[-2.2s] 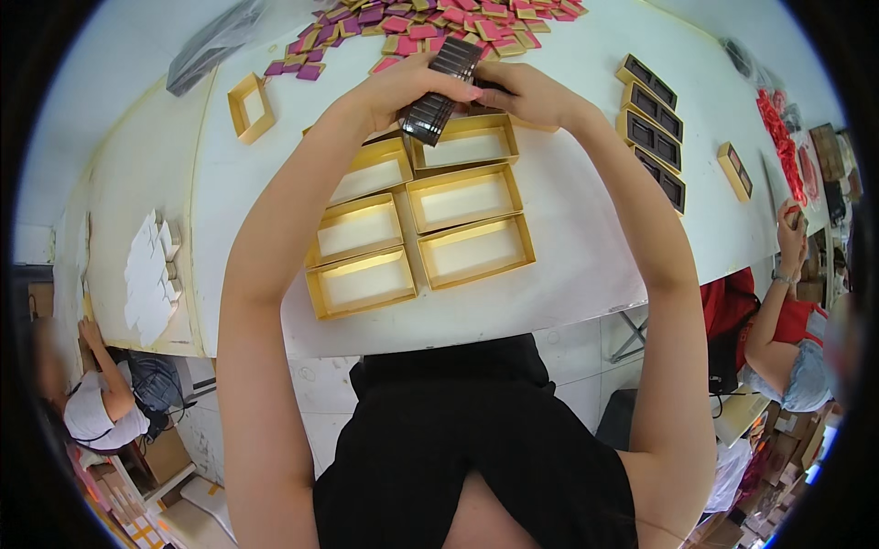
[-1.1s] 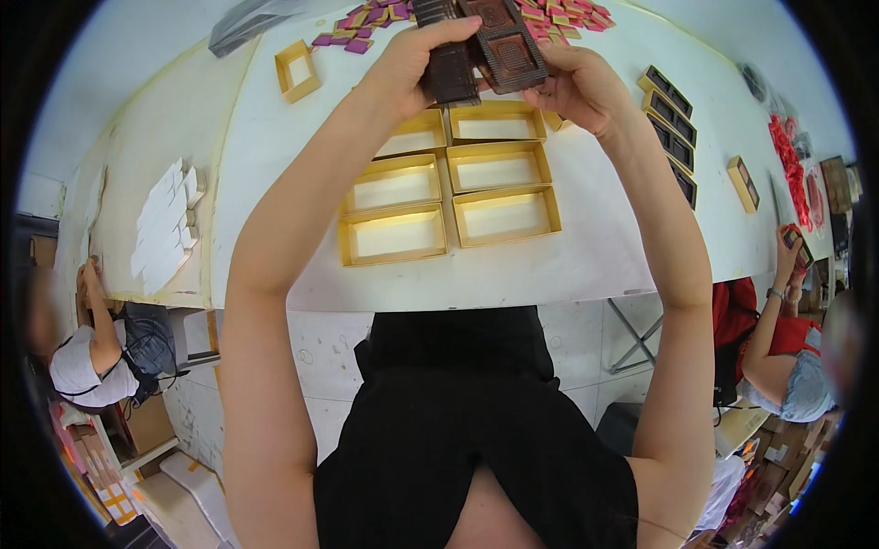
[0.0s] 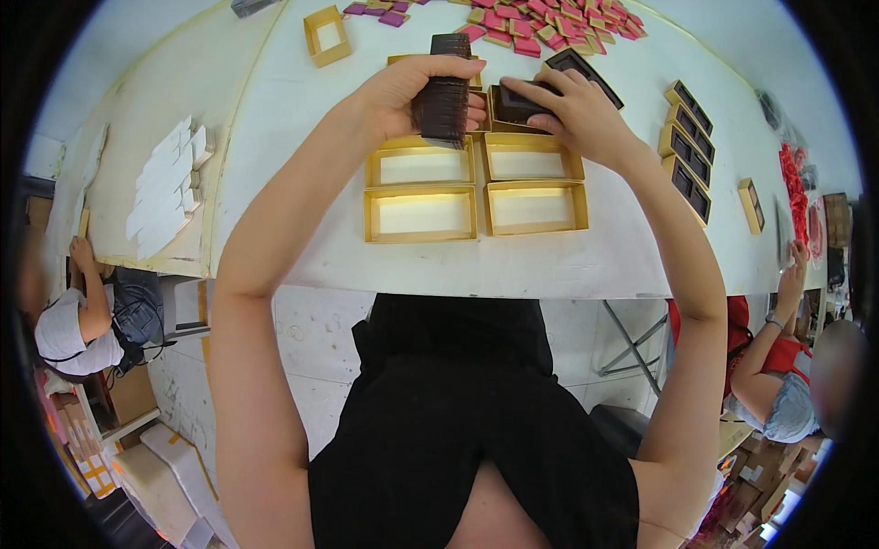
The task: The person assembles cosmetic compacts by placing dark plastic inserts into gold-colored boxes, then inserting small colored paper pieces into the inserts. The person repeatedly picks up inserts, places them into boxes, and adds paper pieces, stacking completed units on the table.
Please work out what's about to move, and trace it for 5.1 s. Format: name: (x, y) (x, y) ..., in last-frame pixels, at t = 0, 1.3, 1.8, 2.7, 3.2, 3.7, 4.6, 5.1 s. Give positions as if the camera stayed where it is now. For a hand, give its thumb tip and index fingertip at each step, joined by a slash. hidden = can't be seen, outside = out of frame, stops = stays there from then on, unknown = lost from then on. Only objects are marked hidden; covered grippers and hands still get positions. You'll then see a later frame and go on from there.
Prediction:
stack of dark plastic inserts: (445, 93) (502, 120) (457, 135) (294, 102) stops
gold box: (533, 158) (533, 158) (533, 158) (511, 175) (519, 179) (526, 177) (478, 144) (478, 144)
dark plastic insert: hidden hidden (554, 126) (513, 173) (522, 177) (530, 175) (482, 140) (482, 140)
gold box with dark insert: (689, 106) (689, 106) (689, 106) (689, 106) (689, 106) (689, 106) (685, 101) (609, 76)
gold box with dark insert: (691, 133) (691, 133) (691, 133) (691, 133) (691, 133) (691, 133) (682, 125) (618, 102)
gold box with dark insert: (685, 155) (685, 155) (685, 155) (685, 155) (685, 155) (685, 155) (680, 154) (621, 138)
left hand: (482, 64)/(477, 83) (526, 53)/(504, 41) (496, 88)/(485, 68) (498, 206)/(507, 165) (502, 206)/(511, 163) (502, 208)/(499, 164) (481, 161)/(487, 102) (546, 32)/(562, 24)
right hand: (531, 121)/(506, 84) (530, 100)/(513, 87) (547, 127)/(546, 91) (512, 148)/(496, 132) (529, 202)/(509, 138) (554, 163)/(559, 149) (677, 139)/(690, 115) (614, 107)/(617, 78)

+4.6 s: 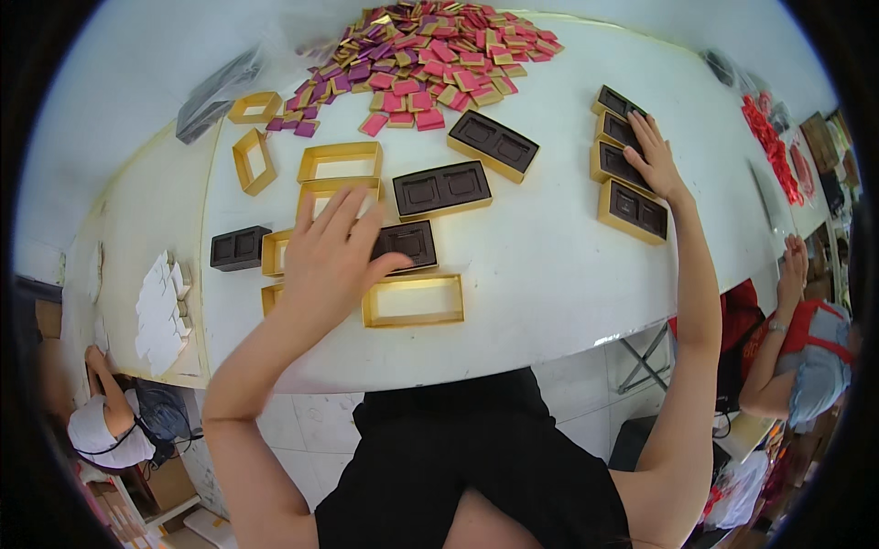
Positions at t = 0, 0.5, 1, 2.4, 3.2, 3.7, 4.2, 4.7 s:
gold box with dark insert: (619, 104) (522, 114) (528, 121) (528, 121) (529, 126) (566, 118) (650, 106) (650, 106)
gold box with dark insert: (621, 133) (531, 144) (540, 143) stops
gold box with dark insert: (625, 167) (539, 191) (543, 199) stops
pink and gold paper piece: hidden hidden (511, 69) (545, 116) (547, 124) (607, 115) (654, 111) (654, 111)
purple and gold paper piece: hidden hidden hidden (373, 35) (539, 52) (650, 94) stops
pink and gold paper piece: hidden hidden hidden hidden hidden hidden (496, 55) (546, 111)
left hand: (399, 263)/(386, 207) (451, 91)/(465, 76) (514, 59)/(518, 74) (381, 44)/(370, 26) (510, 167)/(527, 134) (465, 61)/(470, 51) (479, 66)/(484, 54) (524, 87)/(530, 67)
right hand: (621, 149)/(630, 116) (536, 148)/(532, 115) (525, 76)/(517, 56) (554, 138)/(544, 114) (558, 138)/(544, 117) (593, 128)/(583, 110) (582, 92)/(576, 66) (545, 128)/(543, 90)

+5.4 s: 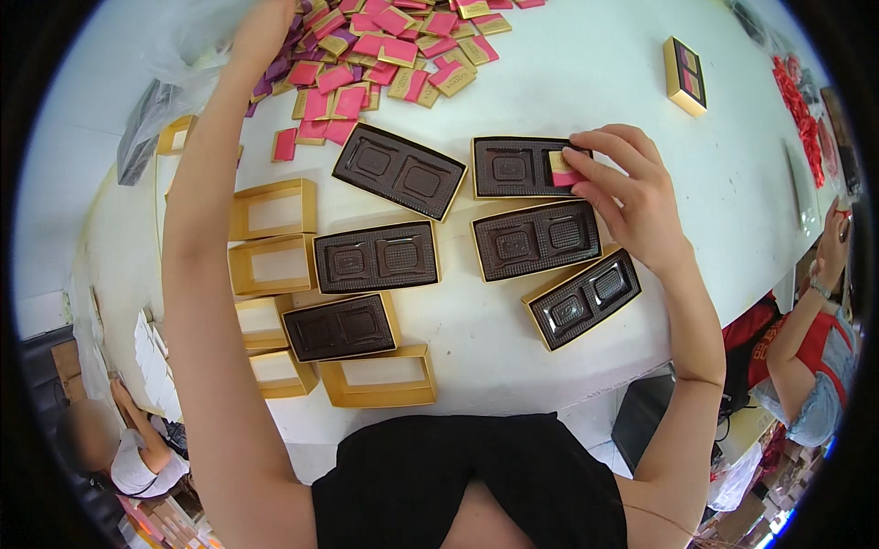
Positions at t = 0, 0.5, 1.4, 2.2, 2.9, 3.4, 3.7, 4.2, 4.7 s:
gold box with dark insert: (532, 166) (532, 166) (526, 162) (537, 161) (537, 161) (537, 161) (526, 166) (610, 112) (716, 126)
gold box with dark insert: (537, 239) (537, 239) (537, 239) (537, 239) (537, 239) (530, 246) (528, 263) (601, 180) (724, 206)
purple and gold paper piece: hidden (500, 102) (497, 178) (509, 161) (509, 161) (509, 161) (509, 161) hidden hidden
pink and gold paper piece: hidden hidden (457, 72) (553, 222) (552, 224) (551, 221) (557, 228) hidden hidden
purple and gold paper piece: hidden hidden hidden (484, 179) (503, 216) (515, 208) (542, 191) (587, 163) hidden
left hand: (292, 2)/outside (494, 66)/(503, 69) (455, 89)/(436, 58) (508, 177)/(523, 169) (520, 233)/(535, 233) (477, 284)/(516, 258) (493, 276)/(526, 237) (318, 51)/(328, 26) (347, 46)/(347, 20)
right hand: (580, 188)/(571, 153) (566, 166)/(561, 117) (507, 224)/(494, 159) (596, 208)/(585, 199) (558, 288)/(553, 221) (556, 286)/(553, 218) (548, 228)/(535, 167) (613, 161)/(594, 109) (558, 347)/(549, 257)

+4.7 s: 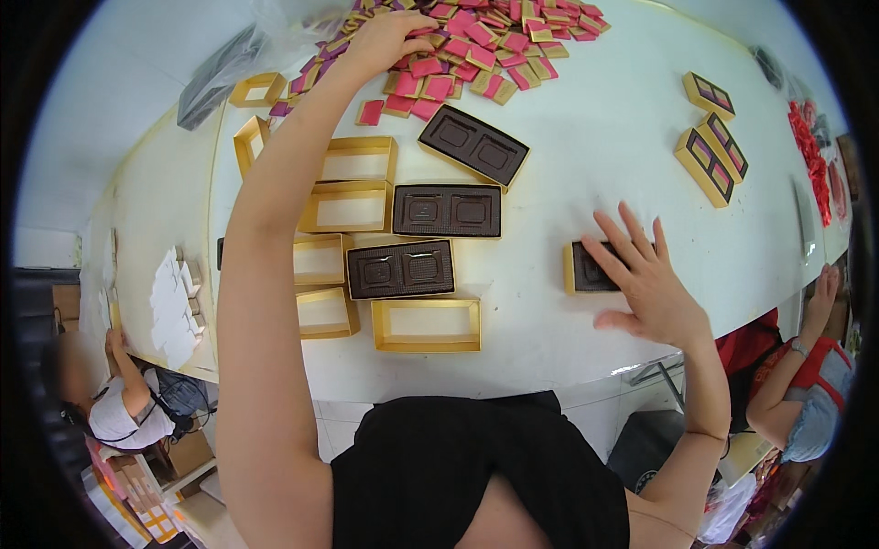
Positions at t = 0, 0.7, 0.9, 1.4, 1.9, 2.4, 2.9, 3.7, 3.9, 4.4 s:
gold box with dark insert: (606, 265) (596, 166) (596, 166) (596, 166) (599, 159) (606, 158) (699, 160) (720, 167) stops
pink and gold paper piece: hidden (566, 105) (572, 133) (581, 144) (589, 155) (592, 151) hidden hidden hidden hidden
purple and gold paper piece: hidden (609, 118) (624, 160) (649, 176) (614, 158) hidden hidden hidden hidden hidden
pink and gold paper piece: hidden hidden hidden hidden hidden hidden hidden (507, 69) (504, 111) (500, 155)
left hand: (430, 47)/(432, 25) (576, 135)/(602, 86) (580, 165)/(603, 101) (556, 168)/(585, 153) (553, 198)/(579, 152) (567, 189)/(589, 146) (423, 46)/(425, 20) (416, 25)/(429, 12) (381, 13)/(385, 3) (380, 22)/(392, 20)
right hand: (588, 323)/(586, 242) (609, 142)/(609, 111) (631, 175)/(631, 151) (641, 172)/(663, 197) (608, 199)/(621, 157) (608, 185)/(617, 141) (678, 176)/(681, 140) (512, 73)/(504, 55) (510, 104)/(494, 92) (514, 183)/(498, 157)

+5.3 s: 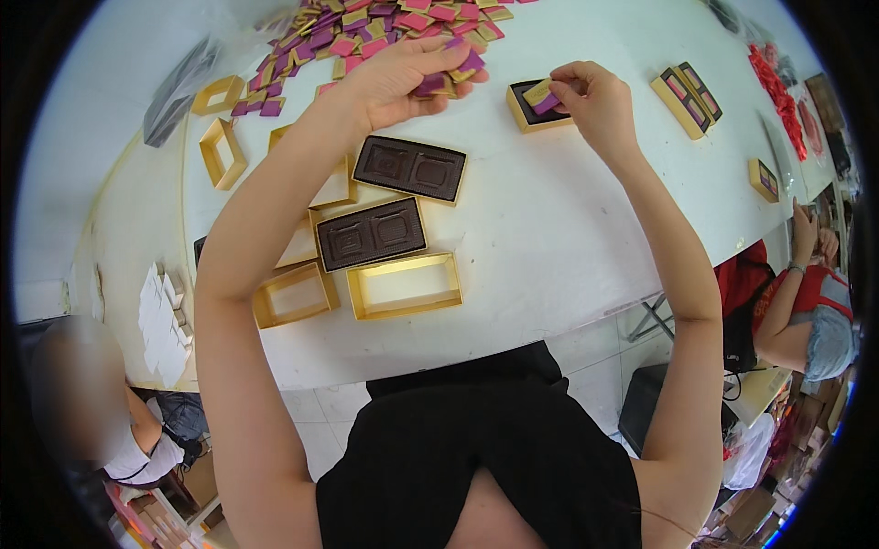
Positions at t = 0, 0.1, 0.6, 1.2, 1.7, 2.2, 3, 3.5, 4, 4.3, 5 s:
gold box with dark insert: (549, 103) (549, 103) (557, 102) (651, 92) stops
gold box: (409, 169) (409, 169) (409, 169) (409, 169) (422, 165) (424, 164) (418, 167) (417, 161) (645, 124) stops
dark plastic insert: (409, 166) (409, 166) (409, 166) (415, 164) (420, 162) (422, 162) (415, 165) (414, 160) (649, 122) stops
purple and gold paper piece: (464, 59) (466, 62) (449, 68) (436, 186) (443, 168) (453, 162) (435, 163) hidden hidden hidden hidden
purple and gold paper piece: hidden (436, 87) (417, 96) (398, 147) hidden hidden hidden hidden (395, 165) (398, 224) (392, 227)
purple and gold paper piece: hidden hidden hidden hidden hidden hidden hidden hidden (376, 198) (351, 235) (325, 228)
left hand: (467, 45)/(480, 57) (454, 38)/(480, 58) (429, 47)/(458, 64) (419, 204)/(462, 114) (394, 171)/(399, 137) (422, 64)/(424, 48) (375, 192)/(394, 170) (371, 163)/(381, 129) (393, 184)/(407, 140) (387, 220)/(404, 178) (324, 246)/(330, 189)
right hand: (555, 84)/(553, 79) (561, 84)/(561, 78) (549, 134)/(540, 100) (470, 184)/(424, 168) (471, 178)/(456, 152) (475, 189)/(471, 172) (475, 189)/(444, 164) (436, 192)/(405, 161) (577, 145)/(570, 94) (410, 221)/(380, 199) (399, 226)/(372, 214)

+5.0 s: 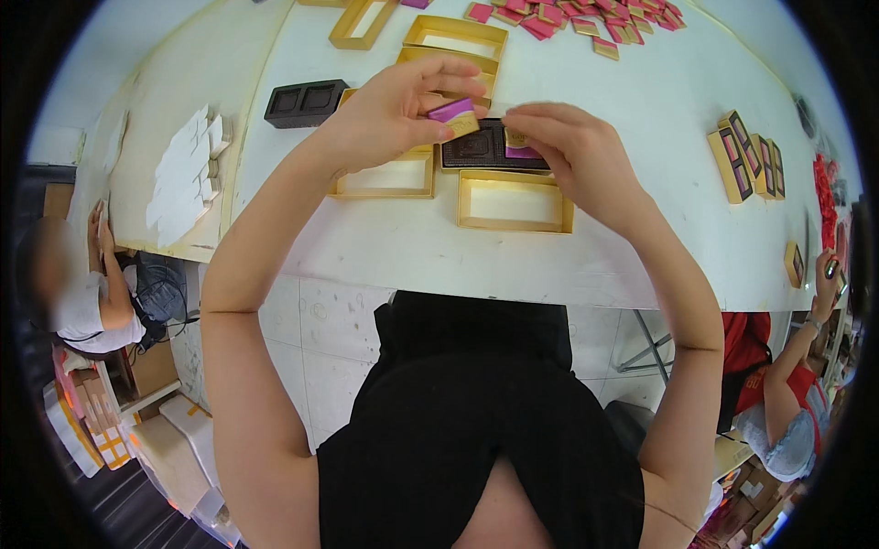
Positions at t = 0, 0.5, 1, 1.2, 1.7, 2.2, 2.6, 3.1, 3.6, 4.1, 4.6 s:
stack of dark plastic inserts: (305, 103) (305, 103) (305, 103) (305, 103) (305, 103) (305, 103) (308, 75) (480, 121) (561, 79) (541, 97) (541, 97)
smaller stack of dark plastic inserts: hidden hidden hidden hidden hidden hidden hidden hidden (624, 113) (664, 113) (653, 154)
gold box: (496, 147) (496, 147) (496, 147) (496, 147) (503, 146) (728, 153) hidden hidden hidden hidden hidden
dark plastic insert: (496, 145) (496, 145) (496, 145) (496, 145) (503, 143) (732, 149) hidden hidden hidden hidden hidden
gold box: (514, 202) (514, 202) (514, 202) (514, 202) (514, 202) (514, 202) (514, 202) (514, 202) (514, 202) (518, 205) (568, 193)
purple and gold paper piece: (455, 117) (429, 134) (411, 155) (411, 165) (384, 198) (340, 141) (313, 104) (287, 69) stops
pink and gold paper piece: (604, 48) (609, 49) (512, 97) (486, 150) (463, 149) hidden hidden hidden hidden hidden hidden
left hand: (449, 131)/(482, 82) (440, 117)/(447, 114) (451, 159)/(437, 152) (449, 163)/(439, 152) (428, 193)/(416, 168) (283, 63)/(278, 45) (302, 103)/(310, 46) (473, 128)/(459, 49) (552, 117)/(564, 51) (487, 240)/(513, 178) (533, 225)/(542, 141)
right hand: (526, 148)/(506, 125) (612, 52)/(610, 23) (515, 99)/(536, 91) (493, 135)/(520, 134) (502, 201)/(477, 150) (718, 160)/(725, 130) (698, 128)/(711, 93) (516, 125)/(513, 139) (661, 164)/(664, 173) (668, 117)/(665, 120) (657, 176)/(649, 129)

